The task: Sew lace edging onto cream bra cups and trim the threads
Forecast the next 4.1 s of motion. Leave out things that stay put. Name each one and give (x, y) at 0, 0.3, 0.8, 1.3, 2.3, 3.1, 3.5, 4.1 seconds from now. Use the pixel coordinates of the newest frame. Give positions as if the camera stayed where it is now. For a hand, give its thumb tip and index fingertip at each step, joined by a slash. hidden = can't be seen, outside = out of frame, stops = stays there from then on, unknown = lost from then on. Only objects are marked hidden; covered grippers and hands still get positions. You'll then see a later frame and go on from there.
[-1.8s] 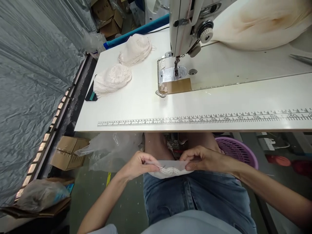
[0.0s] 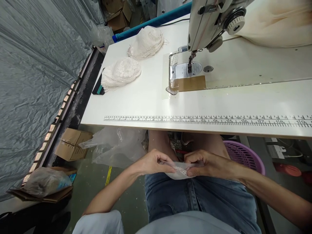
cream lace bra cup: (179, 171) (178, 171) (182, 170) (183, 169) (185, 173) (185, 172) (185, 172) (182, 171)
left hand: (177, 172)/(177, 170) (179, 169)/(179, 169) (180, 174)/(178, 170) (181, 172)/(177, 168) (183, 172)/(183, 172) (184, 170)/(183, 171) (183, 170)/(182, 172) (184, 170)/(182, 163)
right hand: (187, 175)/(193, 177) (183, 171)/(191, 175) (188, 174)/(193, 175) (188, 170)/(193, 174) (190, 176)/(198, 181) (191, 178)/(197, 180) (192, 175)/(199, 181) (183, 171)/(188, 176)

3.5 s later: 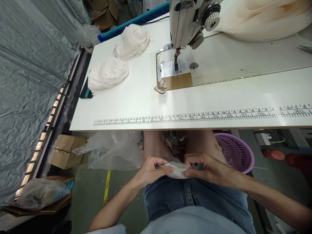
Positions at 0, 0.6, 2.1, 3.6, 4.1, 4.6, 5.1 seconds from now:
cream lace bra cup: (177, 170) (176, 169) (183, 175) (179, 169) (178, 173) stops
left hand: (176, 168)/(175, 170) (177, 168)/(175, 161) (179, 174)/(177, 149) (174, 165)/(174, 170) (178, 173)/(177, 174) (168, 177)/(173, 174) (167, 179)/(171, 174)
right hand: (184, 172)/(191, 177) (176, 169)/(181, 173) (183, 168)/(178, 175) (184, 164)/(187, 166) (183, 174)/(182, 173) (186, 165)/(186, 168) (184, 167)/(186, 169)

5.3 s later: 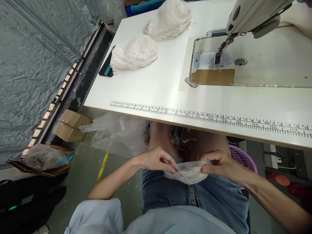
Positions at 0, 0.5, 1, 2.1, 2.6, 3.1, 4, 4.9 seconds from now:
left hand: (177, 174)/(180, 171) (182, 176)/(185, 172) (185, 174)/(185, 171) (185, 174)/(182, 172) (184, 175)/(181, 174) (190, 174)/(187, 174) (189, 173)/(184, 172) (188, 174)/(183, 173)
right hand: (199, 171)/(197, 172) (197, 173)/(195, 174) (193, 176)/(192, 173) (192, 173)/(192, 174) (190, 172)/(196, 177) (191, 178)/(193, 176) (188, 170)/(191, 172) (188, 176)/(191, 165)

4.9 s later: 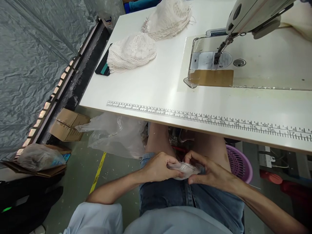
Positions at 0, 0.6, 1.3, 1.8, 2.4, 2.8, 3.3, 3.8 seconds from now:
cream lace bra cup: (186, 170) (182, 169) (181, 169) (181, 170) (180, 171) (188, 178) stops
left hand: (185, 176)/(181, 174) (185, 173)/(180, 173) (186, 175)/(180, 173) (182, 175)/(180, 174) (182, 176)/(177, 175) (193, 181)/(186, 178) (194, 182)/(190, 177) (196, 179)/(191, 176)
right hand: (186, 178)/(188, 166) (184, 169)/(186, 168) (183, 165)/(188, 168) (182, 167)/(180, 163) (181, 170)/(185, 172) (186, 172)/(190, 175) (190, 174)/(193, 179) (191, 174)/(196, 178)

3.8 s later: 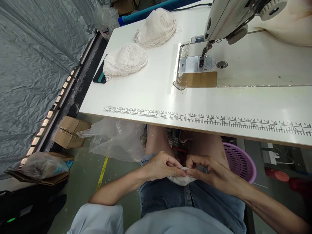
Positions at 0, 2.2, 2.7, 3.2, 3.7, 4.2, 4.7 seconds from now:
cream lace bra cup: (182, 177) (196, 175) (193, 174) (190, 172) stops
scissors with red and yellow handles: hidden (237, 181) (221, 179) (217, 178) (213, 176) (214, 176) (209, 171)
left hand: (189, 176)/(186, 174) (198, 174)/(198, 167) (194, 172)/(193, 166) (191, 169)/(191, 163) (191, 172)/(192, 166) stops
right hand: (185, 171)/(190, 176) (252, 207)/(236, 167) (232, 202)/(216, 171) unknown

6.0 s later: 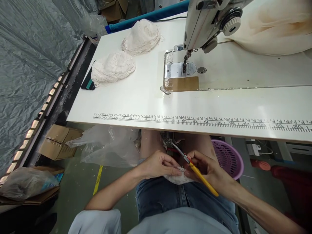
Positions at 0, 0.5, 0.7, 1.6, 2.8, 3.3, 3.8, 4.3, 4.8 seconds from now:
cream lace bra cup: (179, 177) (181, 176) (181, 175) (180, 173) (181, 175) (180, 170) (182, 170) (185, 175) (183, 173)
scissors with red and yellow handles: (190, 162) (206, 174) (206, 177) (203, 175) (203, 176) (235, 146) (288, 98) stops
left hand: (185, 176)/(183, 172) (183, 174)/(181, 171) (183, 174)/(181, 171) (182, 173)/(180, 171) (185, 170)/(180, 170) (183, 170)/(182, 165) (187, 172)/(185, 169) (186, 180)/(184, 175) (182, 176)/(183, 171)
right hand: (183, 175)/(190, 165) (207, 182)/(205, 173) (206, 185)/(205, 175) (206, 183)/(205, 170) (203, 182)/(205, 174) unknown

